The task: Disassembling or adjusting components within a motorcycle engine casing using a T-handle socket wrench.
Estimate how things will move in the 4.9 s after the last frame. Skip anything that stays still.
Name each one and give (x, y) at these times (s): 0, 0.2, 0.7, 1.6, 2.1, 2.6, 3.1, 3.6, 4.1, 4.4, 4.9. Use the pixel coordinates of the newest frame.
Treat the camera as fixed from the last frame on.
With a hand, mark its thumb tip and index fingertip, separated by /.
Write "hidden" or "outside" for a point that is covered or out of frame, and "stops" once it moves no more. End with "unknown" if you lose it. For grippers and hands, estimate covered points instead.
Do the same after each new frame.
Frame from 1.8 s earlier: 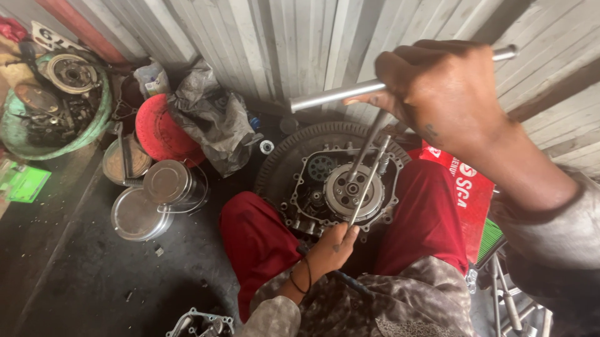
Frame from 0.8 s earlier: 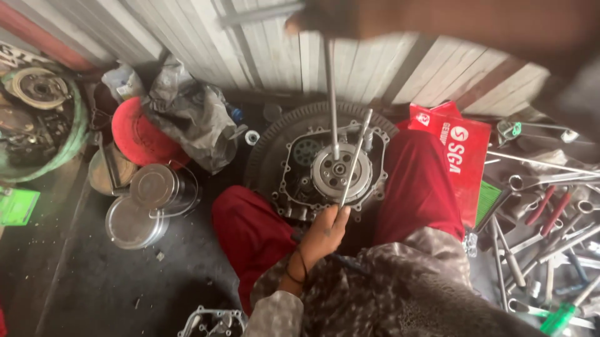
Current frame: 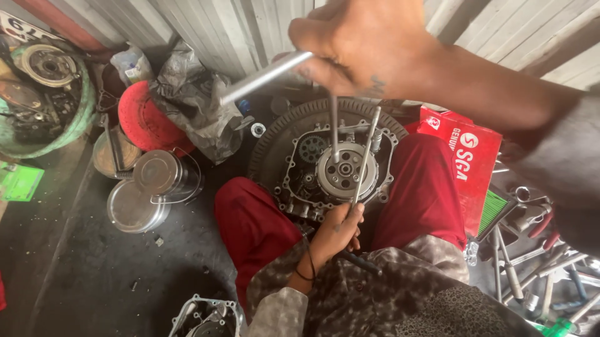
large silver T-handle socket wrench: (305, 60) (308, 83) (313, 95) (331, 71) (349, 71) (367, 75) (366, 65) (354, 65) (323, 67) (320, 88) (307, 96)
thin socket wrench with dark handle: (359, 187) (361, 186) (364, 185) (347, 188) (343, 188) (348, 192) (337, 190) (342, 189) (346, 188) (348, 188) (365, 252)
left hand: (360, 204)/(360, 220) (361, 203)/(362, 222) (363, 199)/(364, 222) (347, 204)/(342, 223) (344, 205)/(338, 221) (348, 208)/(346, 226) (337, 200)/(327, 212) (341, 204)/(329, 216) (348, 203)/(342, 217) (356, 204)/(352, 219) (368, 209)/(366, 225)
right hand: (308, 62)/(327, 48) (274, 88)/(335, 69) (271, 112)/(314, 91) (309, 83)/(316, 76) (314, 35)/(310, 57) (330, 36)/(323, 64) (333, 29)/(316, 52) outside/(359, 48) (341, 19)/(340, 28) (305, 31)/(311, 50) (279, 64)/(287, 75)

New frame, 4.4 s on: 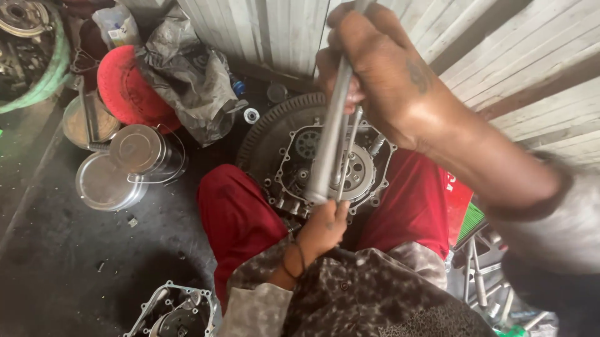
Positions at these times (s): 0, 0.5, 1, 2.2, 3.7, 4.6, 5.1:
large silver T-handle socket wrench: (343, 80) (331, 86) (388, 161) (341, 143) (347, 152) (405, 91) (360, 151)
thin socket wrench with dark handle: (341, 185) (353, 250) (341, 206) (340, 189) hidden (311, 199) (304, 179)
left hand: (348, 201)/(342, 216) (360, 208)/(356, 223) (345, 216)/(341, 230) (338, 202)/(327, 212) unknown
right hand: (339, 15)/(338, 37) (307, 48)/(311, 61) (330, 127)/(328, 142) (323, 99)/(323, 51) (314, 70)/(308, 44) (302, 81)/(291, 56) (282, 91)/(323, 78)

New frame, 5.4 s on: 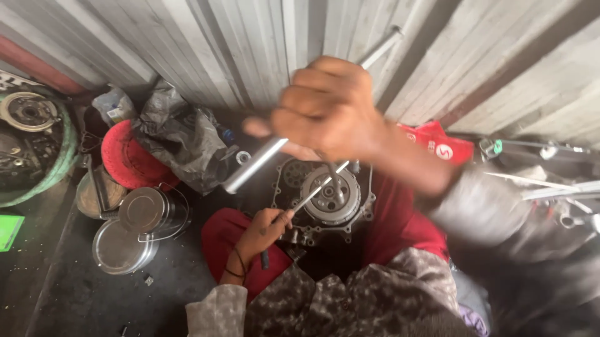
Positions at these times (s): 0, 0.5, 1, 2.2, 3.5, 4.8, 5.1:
large silver T-handle socket wrench: (279, 143) (387, 171) (365, 173) (335, 198) (403, 64) (319, 93) (310, 115)
thin socket wrench with dark handle: (301, 205) (315, 205) (315, 204) (307, 210) (315, 197) (323, 199) (332, 203)
left hand: (292, 212)/(287, 230) (308, 217)/(303, 237) (313, 216)/(307, 240) (306, 213)/(299, 232) (308, 203)/(303, 207) (318, 205)/(304, 212) (333, 207)/(322, 212)
right hand: (249, 142)/(297, 136) (351, 175)/(363, 153) (331, 173)/(360, 163) (280, 194)/(332, 181) (441, 47)/(381, 38) (346, 50)/(346, 42) (301, 67)/(299, 64)

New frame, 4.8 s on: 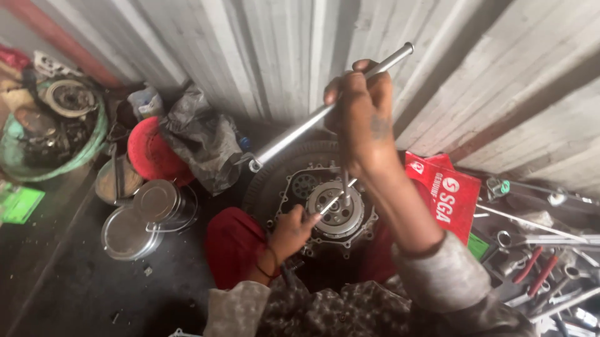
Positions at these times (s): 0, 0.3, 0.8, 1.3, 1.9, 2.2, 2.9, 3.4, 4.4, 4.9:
large silver T-handle socket wrench: (329, 108) (318, 127) (350, 153) (372, 198) (284, 218) (331, 211) (501, 226) (471, 207) (413, 178) (369, 134)
thin socket wrench with dark handle: (324, 211) (332, 215) (330, 214) (321, 216) (304, 234) (314, 223) (319, 205) (323, 213) (323, 207) (322, 206)
left hand: (319, 216)/(305, 221) (333, 219)/(322, 223) (331, 224)/(325, 224) (319, 226)/(313, 222) (314, 232)/(309, 225) (313, 232)/(306, 228) (309, 220)/(305, 224) (316, 222)/(307, 231) (315, 215)/(303, 226) (315, 214)/(302, 225)
right hand: (357, 72)/(359, 66) (315, 83)/(314, 80) (337, 103)/(332, 102) (312, 164)/(290, 152) (353, 186)/(319, 175) (306, 183)/(316, 167) (541, 247)/(565, 243) (504, 190)/(502, 204) (467, 167)/(438, 152) (379, 89)/(396, 113)

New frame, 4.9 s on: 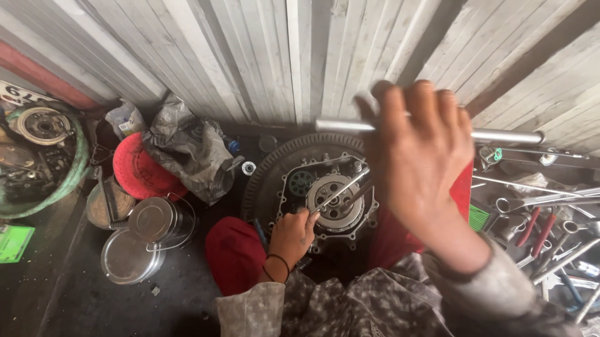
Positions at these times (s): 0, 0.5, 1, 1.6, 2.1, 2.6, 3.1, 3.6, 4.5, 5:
large silver T-handle socket wrench: (370, 128) (301, 152) (352, 152) (367, 162) (315, 129) (308, 108) (290, 110) (319, 106) (339, 97) (382, 167)
left hand: (318, 213)/(306, 226) (318, 211)/(307, 225) (327, 219)/(318, 237) (325, 217)/(315, 236) (325, 217)/(315, 236) (318, 212)/(308, 227) (318, 209)/(309, 225) (316, 209)/(307, 224) (322, 217)/(319, 237) (328, 219)/(318, 243)
right hand: (376, 80)/(395, 103) (300, 138)/(319, 133) (306, 155)/(362, 140) (329, 189)/(374, 155) (313, 152)/(338, 118) (294, 117)/(346, 123) (276, 112)/(324, 120) (305, 110)/(355, 123) (319, 108)/(373, 112) (344, 127)/(392, 148)

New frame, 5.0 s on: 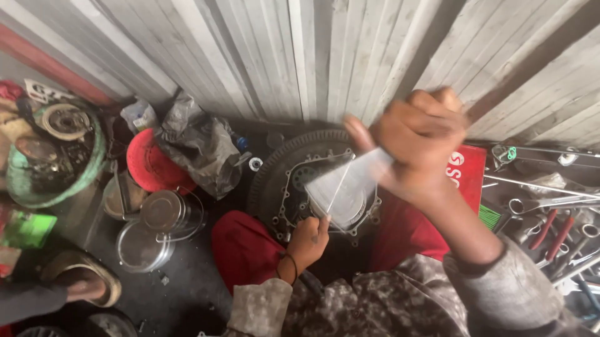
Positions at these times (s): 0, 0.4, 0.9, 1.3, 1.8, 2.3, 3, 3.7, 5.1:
large silver T-handle socket wrench: (377, 162) (390, 156) (384, 145) (374, 148) (340, 126) (335, 143) (345, 106) (325, 122) (456, 123)
thin socket wrench with dark handle: (330, 206) (332, 206) (334, 202) (336, 204) (331, 206) (336, 208) (340, 210) (343, 219) (336, 218)
left hand: (331, 215)/(321, 238) (332, 216)/(320, 242) (331, 214)/(317, 239) (334, 212)/(320, 237) (330, 211)/(319, 237) (337, 216)/(329, 243) (341, 220)/(334, 244) (353, 227)/(355, 247) (340, 228)/(326, 249)
right hand: (341, 121)/(388, 144) (443, 177)/(385, 179) (420, 103)/(380, 122) (383, 159)/(391, 111) (348, 130)/(333, 106) (372, 132)/(356, 145) (376, 91)/(319, 101) (339, 99)/(298, 130) (486, 105)/(420, 123)

